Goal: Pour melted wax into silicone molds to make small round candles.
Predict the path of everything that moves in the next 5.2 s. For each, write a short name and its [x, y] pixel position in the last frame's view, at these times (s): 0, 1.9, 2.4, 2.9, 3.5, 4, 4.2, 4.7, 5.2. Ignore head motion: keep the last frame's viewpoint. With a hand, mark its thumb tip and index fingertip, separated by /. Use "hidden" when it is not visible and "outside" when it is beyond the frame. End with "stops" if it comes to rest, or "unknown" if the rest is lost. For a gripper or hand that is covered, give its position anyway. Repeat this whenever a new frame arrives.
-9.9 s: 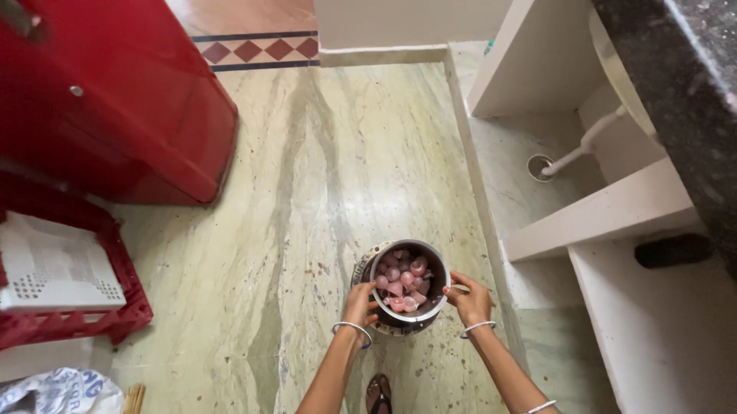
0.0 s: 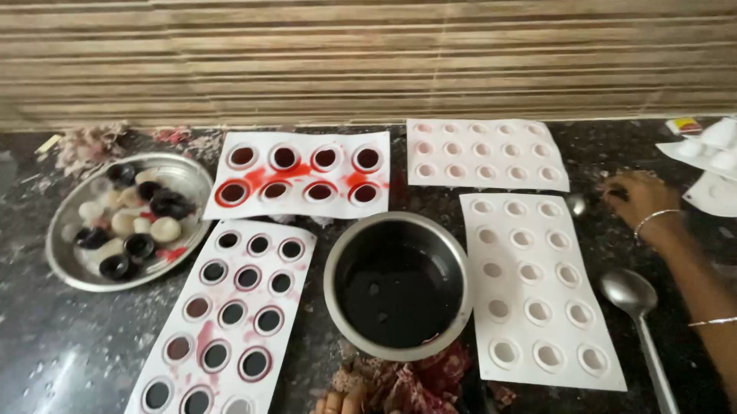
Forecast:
small steel ladle: [590, 204] hidden [421, 242] [383, 278] [391, 280] [427, 267] [434, 265] [421, 254] [377, 222]
left hand: [381, 401]/[356, 385] [361, 390]/[348, 369] [352, 392]/[335, 369] [350, 388]/[333, 367] [345, 380]/[334, 371] [341, 385]/[327, 385] [353, 393]/[339, 397] [355, 396]/[340, 392] outside

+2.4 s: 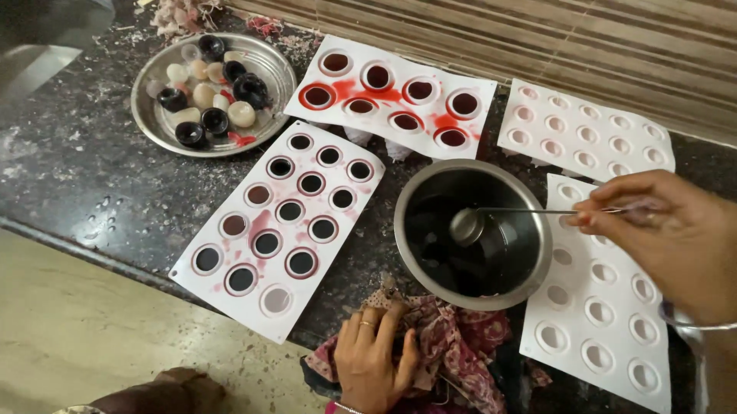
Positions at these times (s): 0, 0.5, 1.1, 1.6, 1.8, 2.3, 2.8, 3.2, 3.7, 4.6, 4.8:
small steel ladle: [524, 213] [480, 234] [484, 239] [533, 237] [542, 238] [536, 221] [500, 174] [369, 235] [303, 269] [269, 308] [258, 322]
left hand: [410, 331]/[400, 305] [408, 327]/[397, 303] [409, 318]/[401, 306] [408, 320]/[396, 315] [421, 330]/[409, 329] [422, 334]/[411, 325] [300, 372]/[284, 361] [270, 347]/[274, 337] [279, 330]/[284, 323] stops
right hand: [597, 215]/[597, 197] [503, 240]/[502, 219] [524, 224]/[524, 212] [592, 207]/[592, 197] [603, 206]/[601, 197] [595, 180]/[591, 171] [549, 121]/[553, 117] [397, 182]/[398, 174] [317, 232]/[321, 226] [270, 297]/[278, 283] [257, 321]/[265, 305]

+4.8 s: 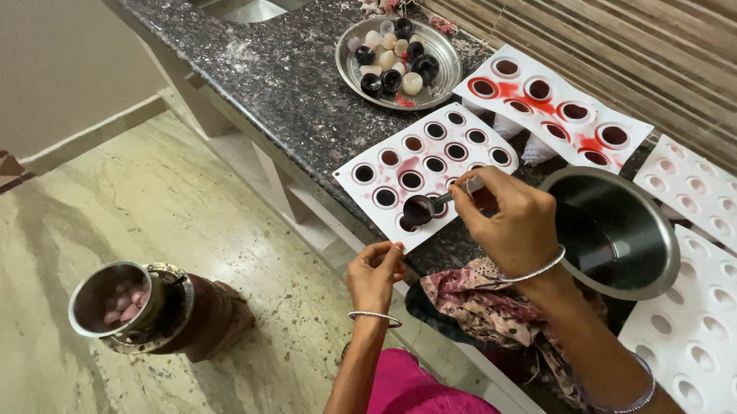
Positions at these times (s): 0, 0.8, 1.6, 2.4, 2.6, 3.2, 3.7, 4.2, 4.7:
small steel ladle: [441, 199] [426, 228] [607, 180] [609, 238] [621, 236] [656, 219] [649, 212] [653, 204] [507, 186]
right hand: [453, 190]/[466, 180] [426, 267]/[423, 251] [691, 187]/[683, 187] [645, 226]/[649, 223] [683, 221]/[681, 222] [725, 203]/[726, 208] [711, 205]/[714, 208] outside [564, 161]/[565, 156]

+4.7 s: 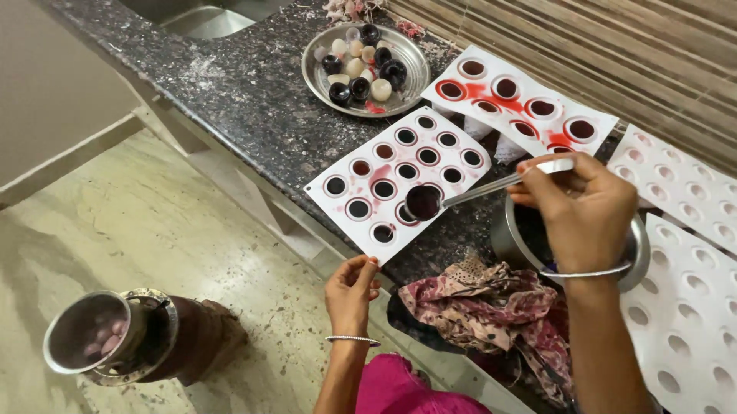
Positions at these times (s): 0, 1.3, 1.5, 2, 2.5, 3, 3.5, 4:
small steel ladle: [478, 192] [384, 232] [390, 237] [604, 197] [565, 237] [601, 237] [528, 218] [453, 200]
right hand: [531, 165]/[532, 159] [408, 283]/[406, 274] [419, 293]/[414, 283] [687, 227]/[688, 224] [594, 237]/[603, 231] [665, 226]/[664, 226] unknown

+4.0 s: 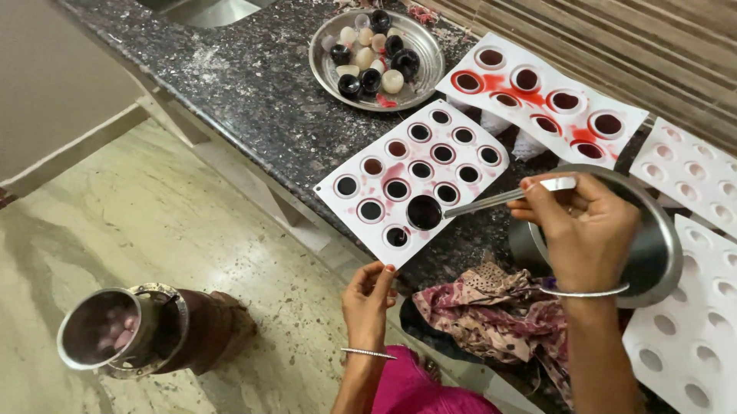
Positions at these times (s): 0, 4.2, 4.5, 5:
small steel ladle: [480, 205] hidden [646, 243] [644, 240]
left hand: [389, 268]/[389, 266] outside [410, 399]/[408, 385] [548, 369]/[542, 361]
right hand: [534, 180]/[533, 176] [590, 202]/[603, 196] [668, 231]/[686, 222] [675, 236]/[672, 220]

